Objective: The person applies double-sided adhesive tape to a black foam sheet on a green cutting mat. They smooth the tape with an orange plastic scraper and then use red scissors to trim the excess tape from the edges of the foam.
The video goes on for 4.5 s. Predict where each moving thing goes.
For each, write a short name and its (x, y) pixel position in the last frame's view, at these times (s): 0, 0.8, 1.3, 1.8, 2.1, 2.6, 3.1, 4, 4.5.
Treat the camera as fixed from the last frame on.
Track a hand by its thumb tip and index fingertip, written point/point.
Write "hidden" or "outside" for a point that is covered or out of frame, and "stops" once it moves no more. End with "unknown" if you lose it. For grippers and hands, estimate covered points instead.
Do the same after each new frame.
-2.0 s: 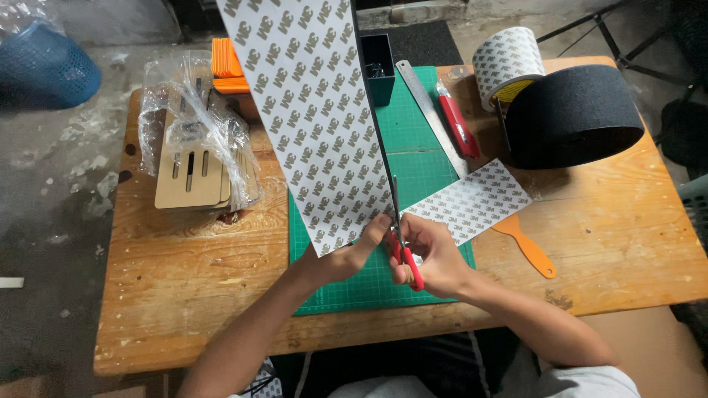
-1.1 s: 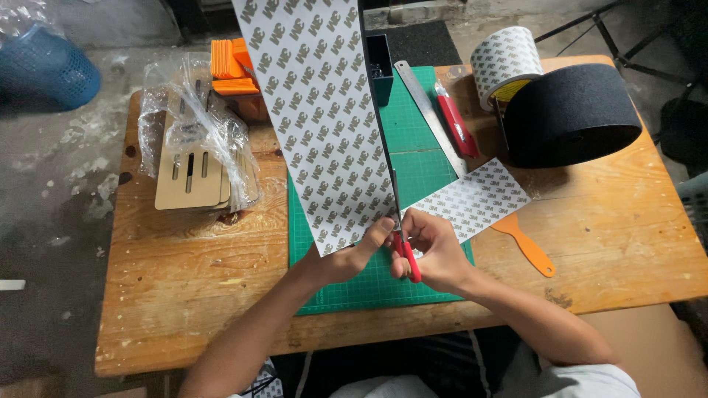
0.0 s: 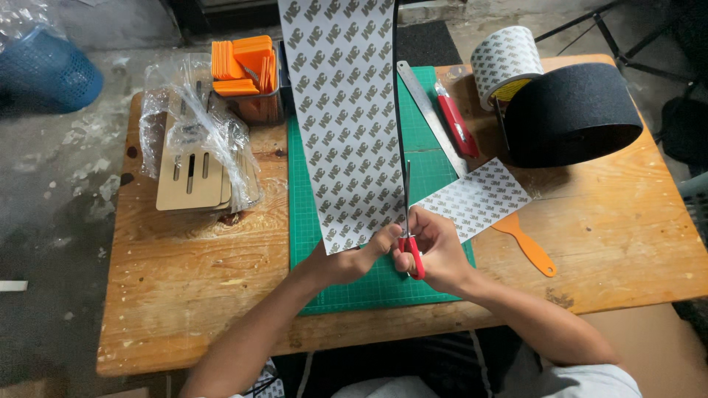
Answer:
foam sheet with white 3M tape backing: (348, 122) (359, 120) (367, 123) (370, 124) (375, 127) (378, 129) (383, 133) (387, 140) (394, 145)
red-handled scissors: (408, 229) (412, 224) (417, 220) (417, 217) (420, 214) (421, 213) (427, 211) (429, 208) (434, 203)
left hand: (401, 225)/(393, 234) (408, 229)/(405, 232) (407, 229)/(409, 225) (406, 229)/(413, 218) (418, 233)/(419, 231) (420, 237)/(422, 238) (420, 233)/(424, 246) (431, 238)/(422, 256) (431, 240)/(416, 261)
right hand: (393, 267)/(401, 248) (401, 258)/(407, 241) (403, 250)/(408, 236) (401, 243)/(410, 237) (404, 241)/(410, 235) (406, 239)/(413, 232) (407, 237)/(417, 227) (409, 229)/(420, 226) (412, 222)/(425, 222)

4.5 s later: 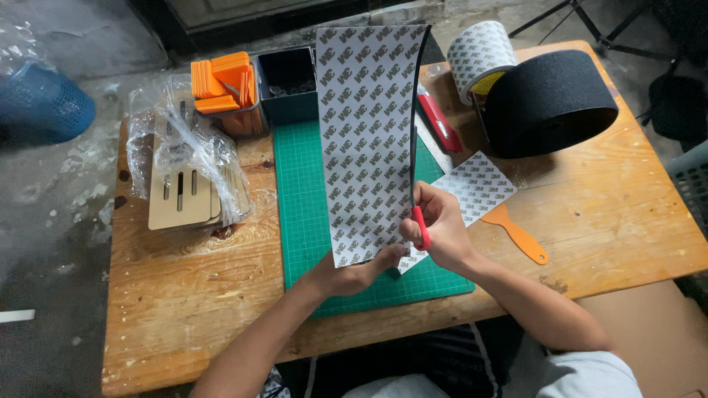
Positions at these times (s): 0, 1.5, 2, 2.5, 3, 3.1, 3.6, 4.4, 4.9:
foam sheet with white 3M tape backing: (368, 146) (382, 155) (384, 157) (388, 158) (389, 160) (388, 160) (393, 162) (396, 167) (398, 169)
red-handled scissors: (414, 199) (424, 191) (427, 188) (430, 186) (431, 185) (431, 185) (435, 182) (439, 178) (442, 177)
left hand: (412, 236)/(401, 258) (414, 247)/(401, 274) (413, 247)/(401, 273) (416, 247)/(403, 273) (415, 252)/(404, 275) (416, 252)/(403, 275) (419, 255)/(411, 276) (420, 261)/(409, 279) (424, 260)/(410, 280)
right hand: (393, 220)/(407, 218) (408, 210)/(415, 210) (408, 203)/(418, 205) (412, 202)/(419, 206) (413, 201)/(424, 204) (411, 200)/(424, 205) (419, 195)/(426, 200) (421, 189)/(429, 198) (425, 188)/(433, 196)

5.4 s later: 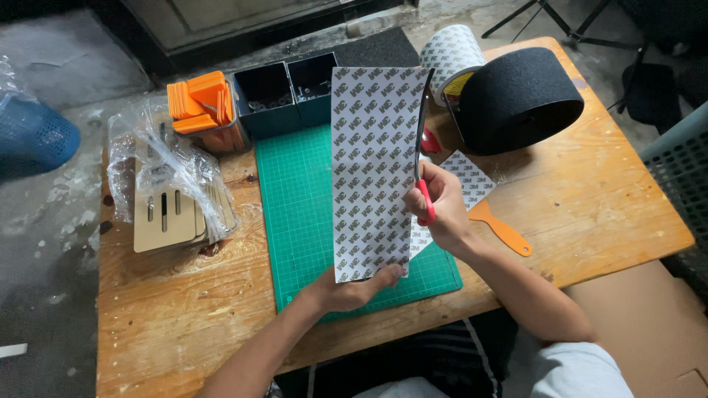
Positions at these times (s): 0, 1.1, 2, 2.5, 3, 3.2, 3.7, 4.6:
foam sheet with white 3M tape backing: (375, 175) (379, 177) (383, 183) (383, 184) (385, 186) stops
red-handled scissors: (419, 174) (422, 168) (428, 165) (429, 162) (434, 159) (434, 157) (439, 153) (442, 150)
left hand: (405, 257)/(396, 277) (406, 264)/(395, 283) (407, 272)/(399, 287) (407, 276)/(399, 288) (407, 279)/(403, 287) stops
right hand: (404, 186)/(412, 194) (405, 180)/(416, 190) (412, 179)/(423, 187) (413, 177)/(433, 187) (416, 175)/(434, 186) (419, 174)/(435, 184) (419, 171)/(438, 181) (422, 166)/(441, 177)

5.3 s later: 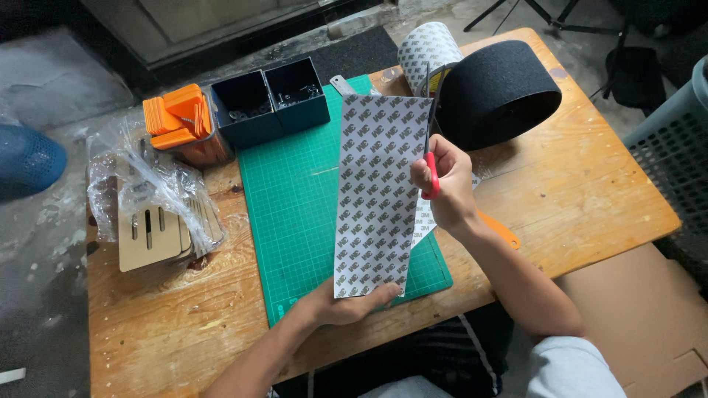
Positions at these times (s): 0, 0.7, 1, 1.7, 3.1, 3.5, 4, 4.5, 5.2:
foam sheet with white 3M tape backing: (378, 196) (381, 195) (381, 196) (377, 192) (324, 163) (358, 191) (366, 201) (365, 198) (377, 196)
red-handled scissors: (427, 145) (432, 141) (434, 137) (451, 120) (441, 220) (422, 218) (421, 159) (416, 151) (440, 124)
left hand: (397, 289)/(395, 287) (397, 288)/(392, 297) (397, 287)/(387, 304) (391, 279)/(378, 299) (362, 243)/(356, 283) (390, 278)/(397, 259) (393, 286)/(393, 278) (392, 288)/(388, 282) (392, 289)/(388, 274)
right hand: (412, 159)/(428, 171) (417, 152)/(437, 168) (417, 153)/(436, 162) (445, 128)/(434, 146) (449, 249)/(463, 221) (410, 254)/(429, 216) (406, 201)/(428, 172) (397, 193)/(423, 173) (420, 163)/(446, 155)

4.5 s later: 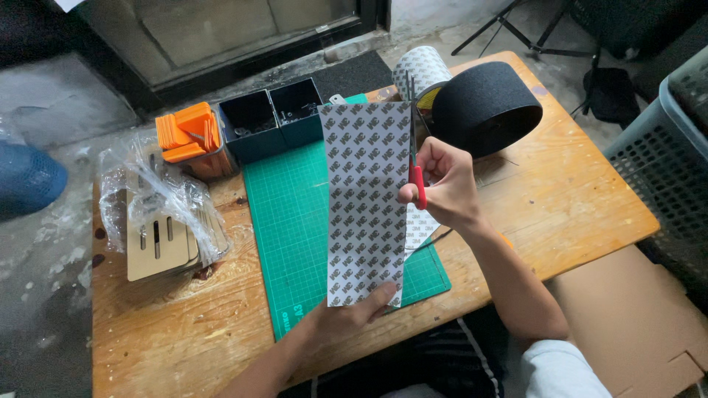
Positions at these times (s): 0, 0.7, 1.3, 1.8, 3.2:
foam sheet with white 3M tape backing: (366, 205) (378, 202) (373, 199) (373, 200) (342, 279)
red-handled scissors: (414, 157) (435, 134) (428, 165) (440, 144) (368, 233)
left hand: (394, 288)/(390, 284) (395, 289)/(390, 276) (391, 286)/(387, 279) (397, 288)/(397, 265) (334, 239)/(325, 269)
right hand: (398, 195)/(420, 178) (418, 168)/(441, 161) (416, 194)/(422, 179) (399, 179)/(427, 172) (356, 267)/(372, 247)

